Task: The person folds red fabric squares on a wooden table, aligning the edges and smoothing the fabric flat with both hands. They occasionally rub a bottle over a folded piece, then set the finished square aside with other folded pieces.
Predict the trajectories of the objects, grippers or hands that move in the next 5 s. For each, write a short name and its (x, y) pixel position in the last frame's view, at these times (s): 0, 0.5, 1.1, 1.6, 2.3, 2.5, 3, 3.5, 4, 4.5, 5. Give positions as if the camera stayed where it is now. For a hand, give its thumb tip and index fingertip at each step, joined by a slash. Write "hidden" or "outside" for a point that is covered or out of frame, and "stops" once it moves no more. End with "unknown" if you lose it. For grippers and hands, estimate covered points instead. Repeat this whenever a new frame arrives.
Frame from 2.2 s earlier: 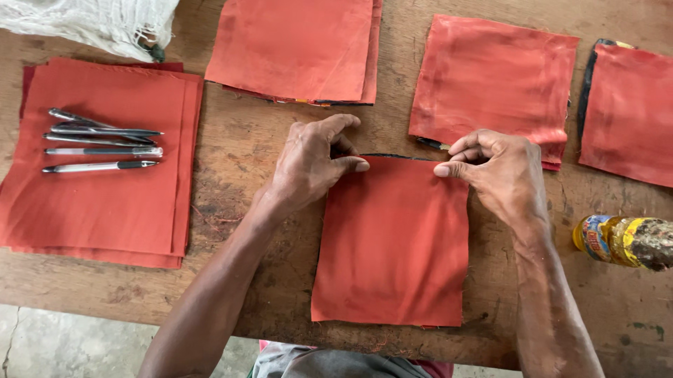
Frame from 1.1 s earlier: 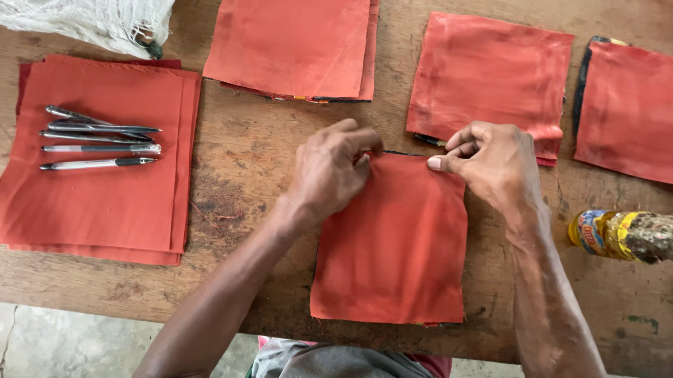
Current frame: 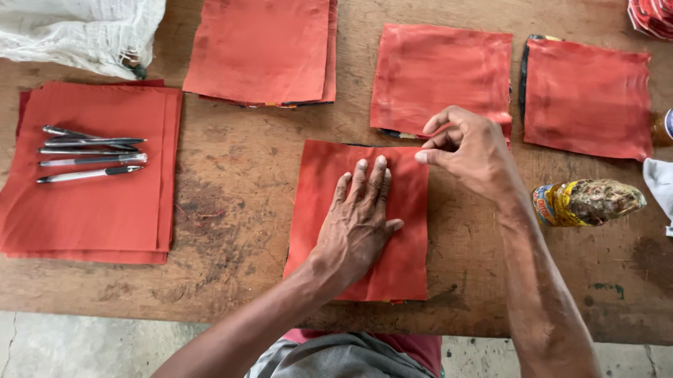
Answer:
red fabric square: (360, 222) (362, 225) (371, 239) (370, 243) (344, 258) (333, 234) (333, 235) (330, 241) (336, 228) (351, 244) (351, 249)
left hand: (402, 224)/(384, 168) (400, 220)/(393, 161) (388, 192)/(387, 151) (365, 218)/(364, 177) (393, 263)/(391, 217) (380, 253)/(384, 214) (397, 240)/(372, 187) (393, 245)/(380, 191) (409, 223)/(405, 173) (389, 330)/(423, 299) (387, 281)/(383, 232)
right hand: (421, 156)/(430, 133) (422, 157)/(431, 139) (466, 230)/(460, 224) (449, 209)/(448, 199) (384, 182)/(390, 172) (385, 180)/(397, 162) (385, 164)/(401, 143) (394, 148)/(400, 147) (418, 124)/(415, 130) (411, 181)/(403, 168) (398, 169)/(399, 161)

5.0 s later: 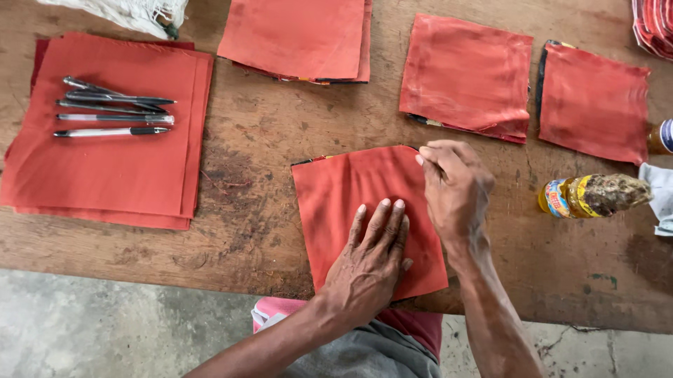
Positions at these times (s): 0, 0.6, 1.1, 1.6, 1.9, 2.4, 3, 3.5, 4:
red fabric square: (370, 231) (371, 232) (372, 236) (374, 236) (373, 238) (375, 240) (374, 244) (391, 232) (393, 235)
left hand: (404, 263)/(403, 216) (395, 169)/(400, 151) (402, 160)/(397, 152) (389, 227)/(394, 192) (393, 243)/(394, 203) (409, 251)/(397, 198) (396, 230)/(401, 193) (408, 210)/(403, 153) (379, 200)/(352, 141)
right hand: (421, 155)/(424, 147) (440, 170)/(443, 141) (446, 152)/(433, 138) (410, 160)/(420, 137) (410, 158)/(421, 138) (412, 161)/(421, 138) (411, 162)/(421, 141) (452, 165)/(453, 147) (466, 213)/(469, 185)

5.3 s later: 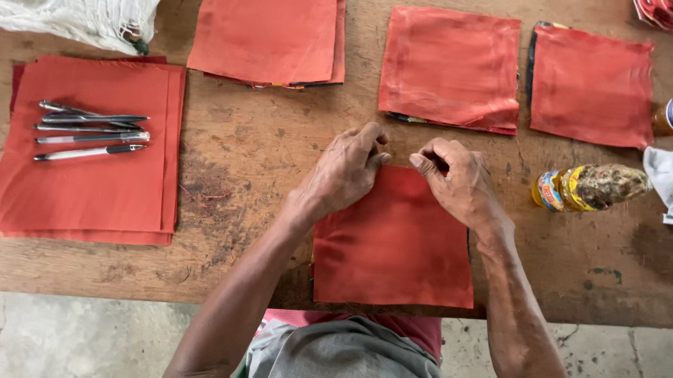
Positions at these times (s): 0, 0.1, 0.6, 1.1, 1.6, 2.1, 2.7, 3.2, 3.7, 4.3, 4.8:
red fabric square: (392, 235) (394, 234) (390, 236) (390, 237) (386, 230) (384, 228) (384, 221) (398, 236) (393, 234) (377, 238) (374, 242)
left hand: (387, 157)/(382, 141) (384, 161)/(380, 140) (378, 176)/(366, 131) (377, 171)/(367, 133) (384, 213)/(385, 193) (388, 224)/(376, 176) (384, 210)/(350, 145) (336, 220)/(338, 204) (337, 263)/(325, 257) (403, 201)/(410, 165) (418, 179)/(402, 168)
right hand: (411, 158)/(420, 155) (411, 160)/(422, 154) (414, 176)/(430, 154) (411, 178)/(428, 159) (417, 224)/(401, 180) (404, 220)/(402, 183) (404, 209)/(439, 161) (349, 241)/(327, 198) (448, 268)/(434, 252) (468, 201)/(469, 174) (476, 165)/(438, 161)

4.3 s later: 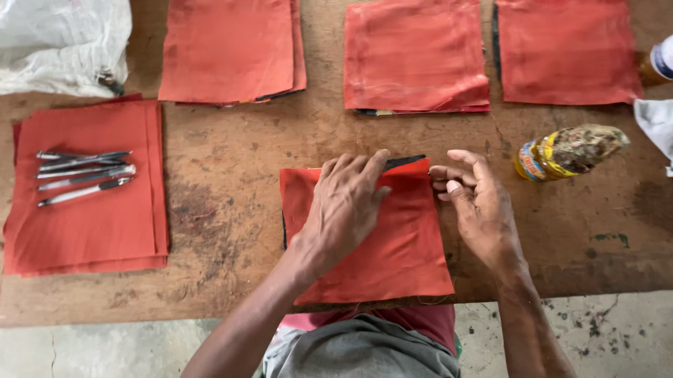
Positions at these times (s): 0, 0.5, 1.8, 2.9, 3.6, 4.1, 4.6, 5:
left hand: (384, 193)/(385, 156) (394, 169)/(378, 160) (389, 174)/(376, 132) (390, 173)/(380, 139) (430, 226)/(412, 184) (427, 235)/(420, 175) (393, 197)/(390, 162) (348, 169)/(343, 159)
right hand: (454, 183)/(450, 156) (445, 147)/(413, 148) (420, 166)/(426, 148) (418, 167)/(426, 146) (419, 162)/(432, 130) (441, 130)/(438, 126) (441, 138)/(433, 126) (379, 176)/(369, 152)

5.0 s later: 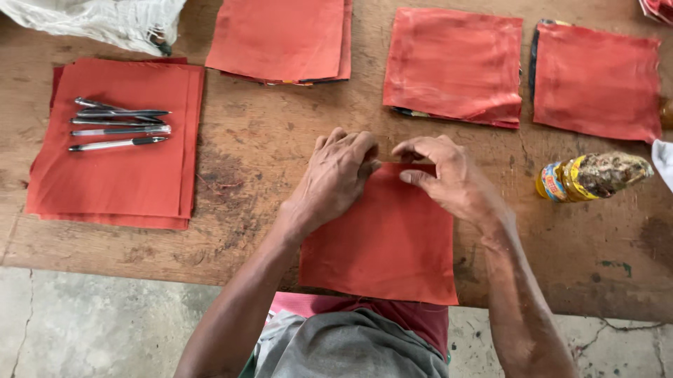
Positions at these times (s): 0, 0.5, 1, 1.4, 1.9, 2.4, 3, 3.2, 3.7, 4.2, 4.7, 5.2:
red fabric square: (379, 231) (379, 230) (383, 234) (382, 233) (391, 235) (387, 239) (391, 241) (389, 238) (379, 233) (381, 233) (374, 226) (384, 207)
bottle with yellow label and crusty top: (587, 177) (587, 177) (587, 177) (587, 177) (587, 177) (587, 177) (587, 177) (587, 177) (587, 177) (587, 177) (587, 177) (567, 192)
left hand: (376, 166)/(372, 155) (373, 170)/(368, 165) (368, 171)/(372, 167) (374, 170)/(375, 160) (369, 170)/(374, 149) (369, 183)/(356, 137) (366, 183)/(367, 158) (378, 194)/(385, 176) (382, 230)/(369, 187) (380, 233)/(351, 176) (339, 213)/(307, 166) (424, 239)/(413, 176)
right hand: (404, 178)/(398, 152) (401, 158)/(396, 142) (402, 143)/(409, 158) (408, 147)/(403, 153) (411, 162)/(416, 146) (408, 183)/(418, 155) (403, 184)/(416, 161) (408, 185)/(398, 173) (396, 224)/(391, 189) (394, 223)/(397, 180) (461, 241)/(507, 212) (534, 204)/(582, 179)

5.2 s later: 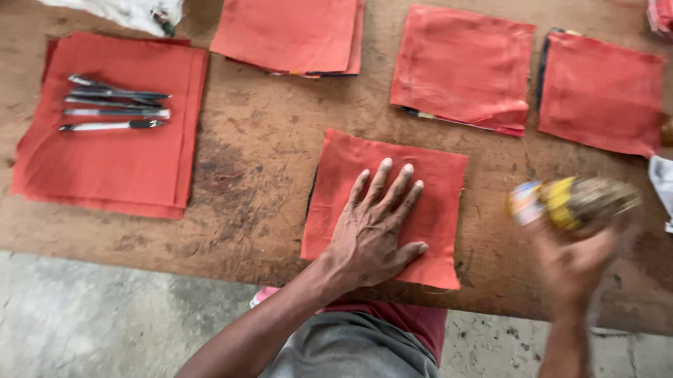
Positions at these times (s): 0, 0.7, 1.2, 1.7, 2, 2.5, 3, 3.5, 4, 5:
red fabric square: (384, 208) (389, 212) (387, 212) (386, 216) (367, 202) (371, 200) (378, 203) (360, 194) (350, 211) (363, 225)
bottle with yellow label and crusty top: (568, 204) (477, 236) (465, 248) (426, 145) (465, 243) (423, 122) (442, 124) (449, 208) (441, 161) (454, 246)
left hand: (423, 242)/(415, 178) (414, 231)/(414, 183) (409, 232)/(404, 187) (403, 245)/(409, 204) (367, 232)/(388, 195) (405, 219)/(377, 156) (406, 227)/(382, 160) (380, 227)/(380, 166) (404, 238)/(389, 174) (387, 265)/(400, 209)
right hand: (534, 214)/(582, 191) (449, 240)/(484, 214) (441, 260)/(447, 244) (408, 170)/(450, 133) (436, 254)/(459, 229) (407, 149)/(436, 122) (423, 150)/(461, 114) (426, 222)/(442, 201) (416, 178)/(430, 161) (431, 254)/(446, 227)

